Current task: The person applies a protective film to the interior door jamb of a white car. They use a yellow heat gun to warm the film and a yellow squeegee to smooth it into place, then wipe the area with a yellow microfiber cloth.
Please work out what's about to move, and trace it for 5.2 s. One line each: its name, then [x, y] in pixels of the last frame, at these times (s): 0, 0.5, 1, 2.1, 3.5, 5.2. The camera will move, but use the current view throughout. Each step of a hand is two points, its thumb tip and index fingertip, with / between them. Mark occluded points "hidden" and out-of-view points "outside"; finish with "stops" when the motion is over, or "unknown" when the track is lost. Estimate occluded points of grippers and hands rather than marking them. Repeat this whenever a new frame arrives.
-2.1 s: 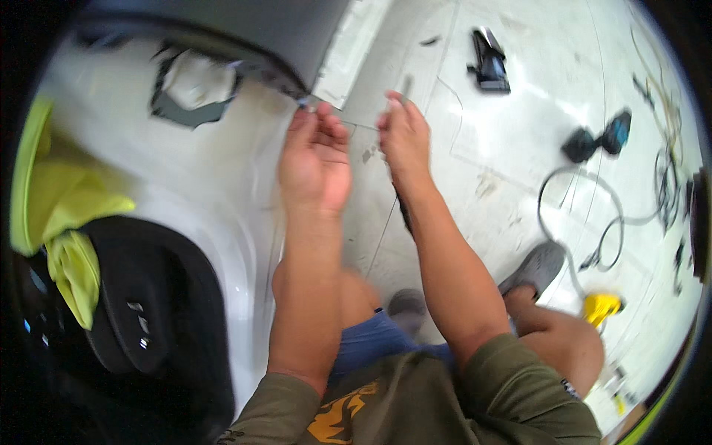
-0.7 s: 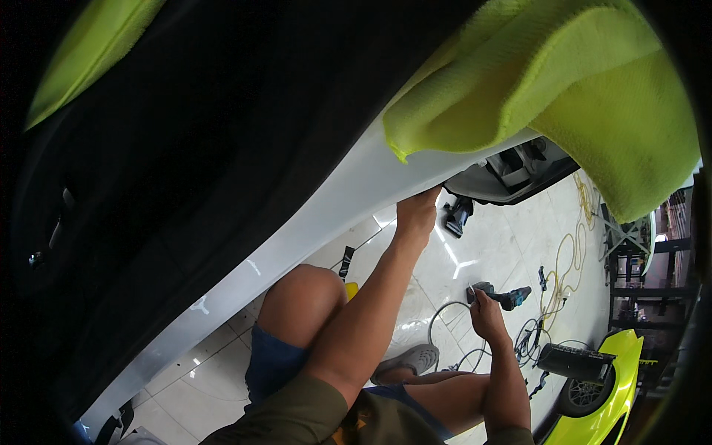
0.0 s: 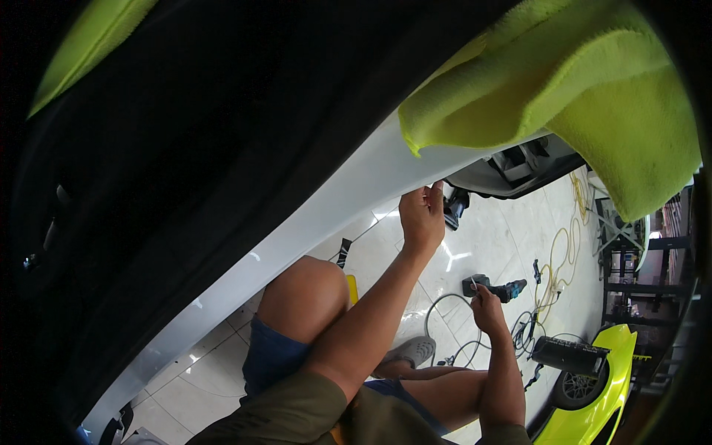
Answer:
slim silver utility knife: [475, 285] [481, 286] [479, 285] [477, 280] [425, 278] [425, 278]
black and teal cordless blower: [497, 289] [497, 289] [497, 289] [497, 289] [489, 296] [497, 257]
left hand: [440, 186]/[436, 171] [437, 175]/[438, 169] [442, 168]/[437, 163] [440, 194]/[434, 169] [383, 164]/[371, 149] [416, 161]/[420, 141]
right hand: [477, 298]/[475, 286] [481, 298]/[480, 285] [479, 296]/[477, 284] [479, 292]/[480, 279] [478, 291]/[486, 291] [481, 260]/[483, 257]

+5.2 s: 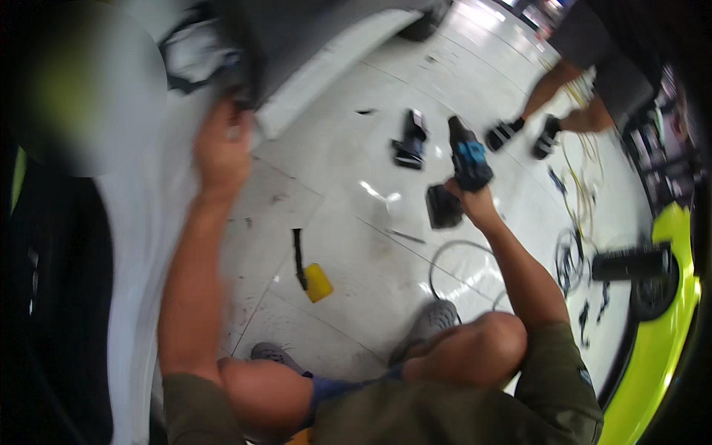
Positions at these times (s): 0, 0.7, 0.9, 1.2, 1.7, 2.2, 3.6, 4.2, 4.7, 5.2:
black and teal cordless blower: [462, 172] [484, 196] [481, 202] [481, 202] [481, 202] [481, 202] hidden hidden hidden hidden
yellow heat gun: [492, 374] [492, 374] [492, 374] [492, 374] [525, 317] [433, 215] [373, 179] [366, 196] stops
yellow squeegee: [317, 283] [317, 283] [317, 283] [317, 283] [317, 283] [317, 283] [317, 283] [311, 275] [319, 175] [274, 132]
left hand: [246, 114]/[236, 95] [216, 111]/[204, 103] [204, 117]/[193, 102] [213, 130]/[213, 123] [258, 116]/[255, 104] [256, 113]/[252, 89] [254, 114]/[246, 91] [254, 119]/[246, 99] [261, 119]/[256, 103] [256, 114]/[252, 111]
right hand: [447, 187]/[450, 182] [458, 222]/[475, 212] [493, 334]/[503, 329] [466, 373]/[472, 369] [531, 330]/[525, 320] [466, 286]/[468, 235] [399, 209]/[397, 188] [317, 283]/[327, 267] [321, 186]/[331, 181] [275, 138]/[281, 123]

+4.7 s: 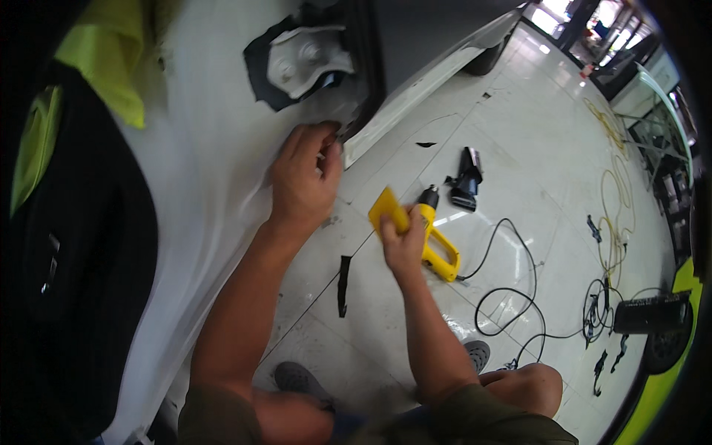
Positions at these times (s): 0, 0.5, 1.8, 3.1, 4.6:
yellow squeegee: [388, 212] [363, 168] [357, 172] [383, 156] [373, 140]
left hand: [337, 146]/[333, 128] [334, 141]/[329, 137] [331, 141]/[325, 115] [332, 138]/[321, 105] [326, 137]/[323, 114]
right hand: [383, 220]/[393, 216] [352, 170]/[359, 154] [341, 173]/[346, 160] [361, 150]/[389, 123] [343, 139]/[386, 106]

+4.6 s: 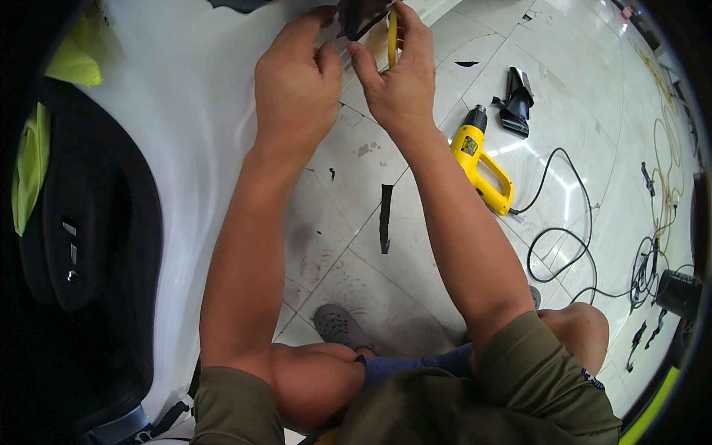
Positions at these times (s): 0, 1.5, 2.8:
yellow heat gun: [477, 160] [493, 163] hidden
yellow squeegee: [393, 38] [441, 230] [441, 230]
left hand: [334, 41]/[326, 19] [439, 103]/[427, 78] [439, 123]/[432, 128]
right hand: [356, 44]/[403, 2] [481, 182]/[491, 169] unknown

